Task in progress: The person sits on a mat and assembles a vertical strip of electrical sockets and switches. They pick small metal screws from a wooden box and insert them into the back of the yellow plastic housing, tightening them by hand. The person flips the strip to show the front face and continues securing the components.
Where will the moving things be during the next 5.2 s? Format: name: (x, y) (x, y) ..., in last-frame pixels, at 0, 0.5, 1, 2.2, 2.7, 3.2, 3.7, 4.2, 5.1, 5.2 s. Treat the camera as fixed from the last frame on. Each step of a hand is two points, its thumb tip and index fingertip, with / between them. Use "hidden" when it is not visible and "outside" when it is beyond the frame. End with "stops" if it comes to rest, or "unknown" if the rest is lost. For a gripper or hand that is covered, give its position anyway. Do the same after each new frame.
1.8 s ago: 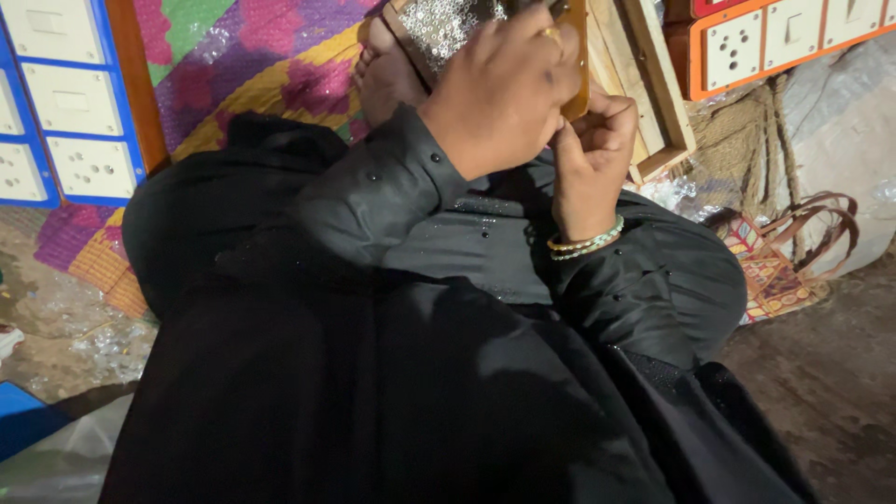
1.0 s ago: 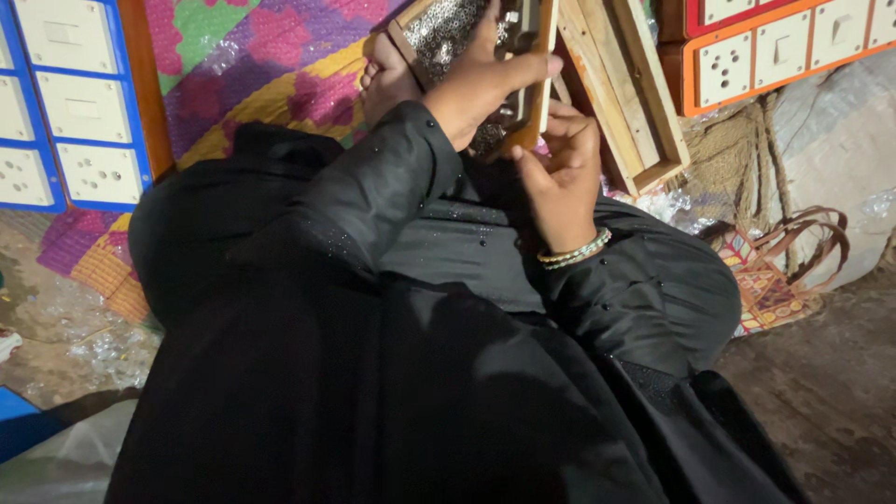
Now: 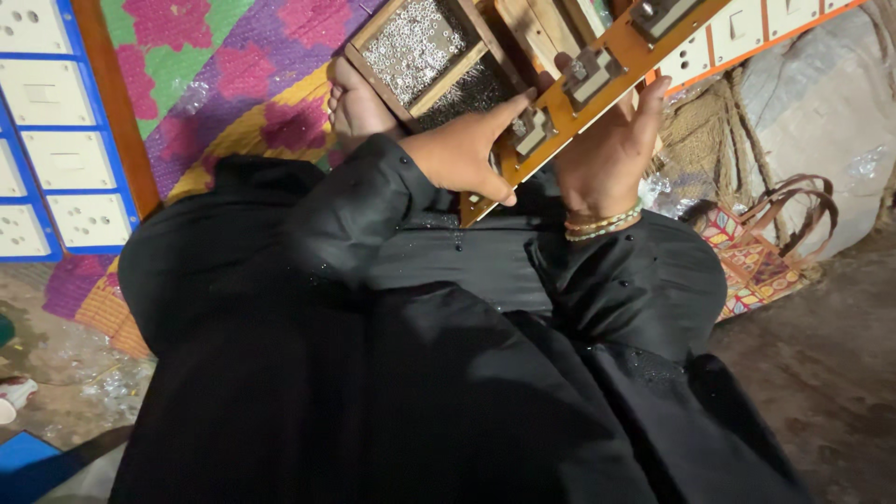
yellow switch and socket panel: (595, 81) (579, 96) (543, 95) (508, 94) (473, 120) (463, 137) (466, 162) (471, 161) (530, 179) (529, 172)
left hand: (508, 200)/(524, 94) (534, 198)/(509, 80) (488, 187)/(466, 68) (463, 157)/(507, 146) (451, 126)/(456, 97) (443, 162)/(423, 80) (445, 195)/(416, 107) (441, 189)/(414, 94) (492, 194)/(506, 87) (489, 183)/(506, 79)
right hand: (677, 87)/(597, 44) (670, 94)/(583, 49) (623, 88)/(565, 47) (549, 72)/(530, 65) (513, 91)/(501, 75) (489, 100)/(470, 88) (495, 130)/(469, 114) (544, 152)/(549, 122) (637, 152)/(641, 132) (644, 132)/(651, 106)

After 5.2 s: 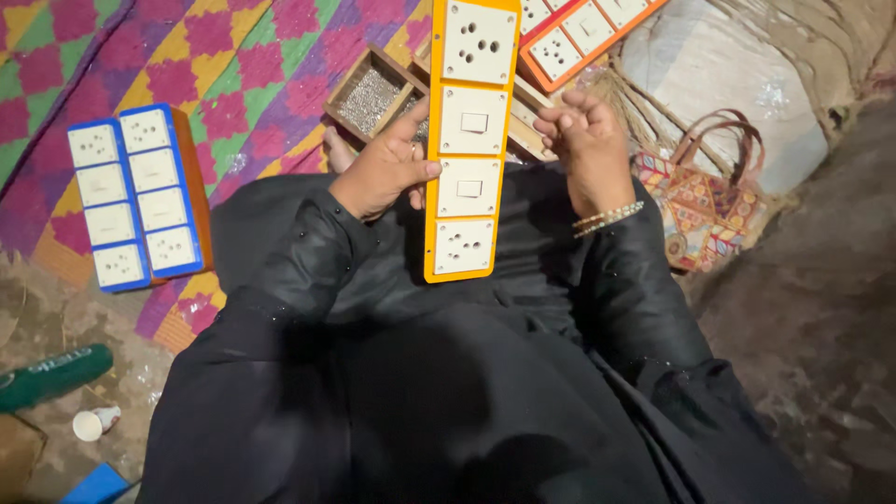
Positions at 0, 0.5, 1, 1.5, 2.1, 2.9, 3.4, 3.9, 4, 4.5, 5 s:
yellow switch and socket panel: (472, 155) (462, 147) (460, 150) (459, 149) (457, 148) (458, 149) (426, 110) (441, 126) (441, 125) (444, 127) (452, 141)
left hand: (437, 164)/(438, 94) (435, 156)/(438, 100) (432, 155)/(440, 103) (430, 154)/(439, 100) (429, 153)/(436, 101) (430, 155)/(437, 101) (397, 123)/(389, 65) (411, 138)/(415, 75) (410, 138)/(413, 73) (413, 140)/(416, 75) (425, 149)/(433, 95)
right hand: (566, 113)/(567, 95) (542, 58)/(555, 36) (512, 80)/(523, 61) (496, 83)/(502, 71) (495, 80)/(499, 75) (489, 91)/(502, 71) (509, 95)/(512, 84) (494, 94)/(505, 97) (493, 92)/(506, 97) (491, 84)/(502, 88) (508, 39)/(507, 36)

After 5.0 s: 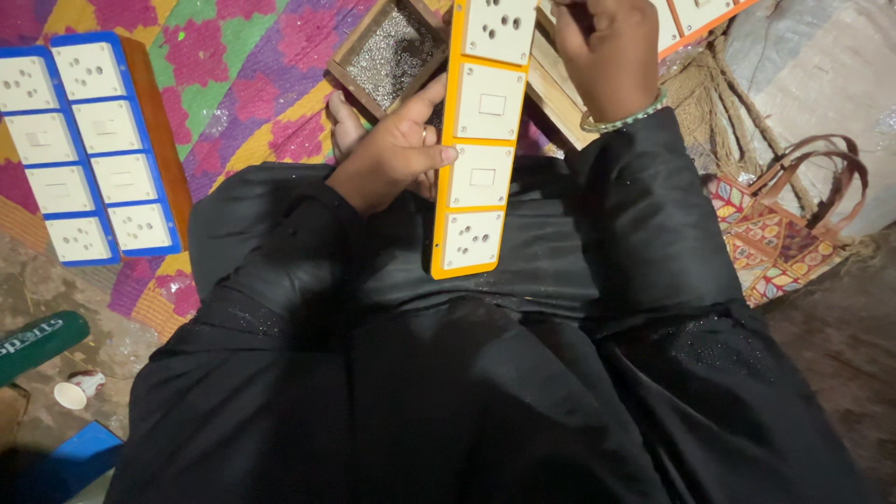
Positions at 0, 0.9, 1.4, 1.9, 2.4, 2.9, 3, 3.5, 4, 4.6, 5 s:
yellow switch and socket panel: (484, 141) (483, 143) (478, 130) (506, 130) (526, 152) (532, 155) (528, 155) (522, 156) stops
left hand: (452, 154)/(462, 77) (455, 155)/(463, 75) (453, 142)/(454, 63) (492, 154)/(488, 68) (473, 90)/(469, 46) (412, 51)/(411, 53) (417, 56)/(415, 57) (426, 38)/(422, 38) (486, 7)/(489, 11) (492, 8)/(496, 7) (496, 9)/(495, 12)
right hand: (566, 5)/(565, 2) (543, 13)/(540, 2) (495, 47)/outside (491, 57)/outside (507, 72)/(525, 9) (538, 76)/(517, 52) (534, 73)/(499, 59) (549, 74)/(500, 35) (557, 76)/(498, 34) (542, 82)/(490, 43) (543, 81)/(491, 43)

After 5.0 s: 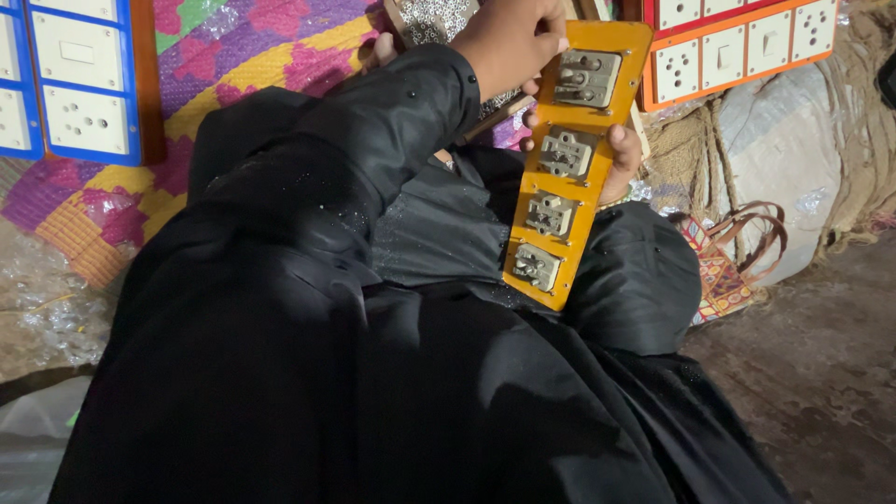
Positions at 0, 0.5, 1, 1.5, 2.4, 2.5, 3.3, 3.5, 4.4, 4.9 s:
yellow switch and socket panel: (560, 185) (563, 183) (561, 185) (555, 181) (554, 174) (551, 179) (548, 173) (552, 164) (551, 177) (552, 171)
left hand: (563, 38)/(559, 40) (567, 37)/(563, 31) (553, 35)/(568, 31) (544, 43)/(560, 35) (564, 49)/(572, 40) (564, 48)/(574, 40) (565, 42)/(570, 31) (562, 38)/(572, 26) (557, 53)/(563, 40) (557, 47)/(565, 32)
right hand: (618, 124)/(563, 69) (622, 122)/(568, 78) (618, 128)/(566, 81) (607, 122)/(552, 87) (579, 111)/(539, 105) (582, 112)/(539, 97) (572, 106)/(535, 90) (578, 102)/(538, 91) (576, 115)/(552, 70) (578, 114)/(556, 64)

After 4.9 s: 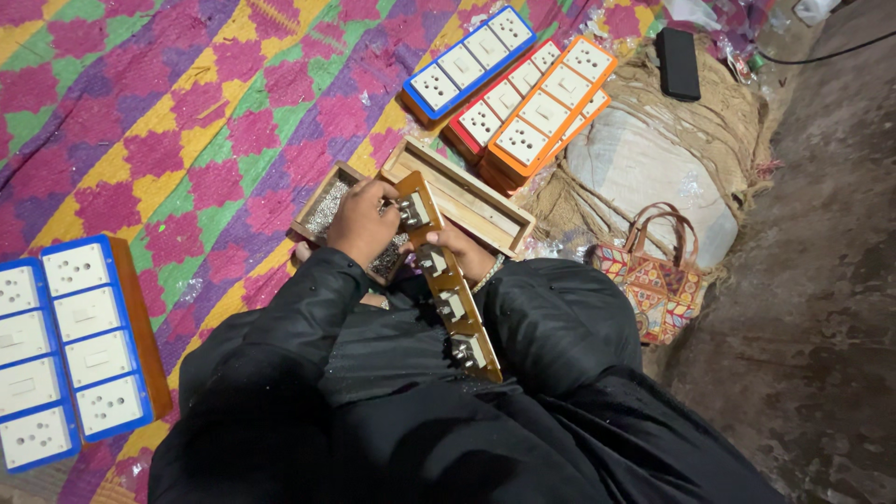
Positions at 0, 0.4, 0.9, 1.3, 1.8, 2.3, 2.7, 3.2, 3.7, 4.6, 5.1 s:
yellow switch and socket panel: (445, 281) (445, 278) (432, 295) (433, 291) (433, 292) (429, 291) (434, 288) (424, 297) (412, 309) (399, 320) (405, 319)
left hand: (392, 210)/(394, 200) (393, 201)/(392, 192) (401, 210)/(378, 190) (410, 217)/(405, 207) (409, 217)/(398, 211) (394, 227)/(394, 222) (390, 275)/(394, 271) (378, 272)/(382, 267) unknown
right hand: (432, 237)/(408, 217) (432, 229)/(407, 215) (424, 249)/(393, 250) (428, 242)/(398, 248) (424, 255)/(400, 259) (425, 254)/(401, 261) (414, 279)/(411, 249) (399, 294)/(421, 243) (381, 310)/(418, 248) (372, 326)/(393, 265) (376, 322)/(403, 256)

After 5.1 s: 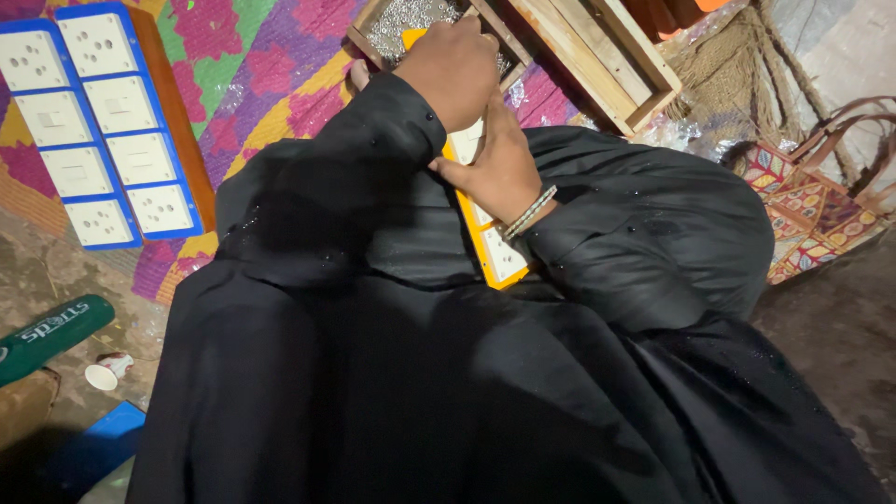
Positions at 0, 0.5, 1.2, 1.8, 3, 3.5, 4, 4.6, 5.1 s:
yellow switch and socket panel: (472, 168) (486, 143) (522, 124) (506, 124) (531, 102) (536, 100) (540, 98) (533, 104) (533, 105)
left hand: (481, 82)/(480, 69) (615, 479)/(637, 453) unknown
right hand: (435, 164)/(487, 76) (466, 139)/(487, 77) (539, 90)/(483, 63) (533, 78)/(477, 44) (583, 57)/(521, 26) (592, 56)/(523, 28) (603, 52)/(530, 28) (589, 57)/(518, 26) (592, 61)/(521, 25)

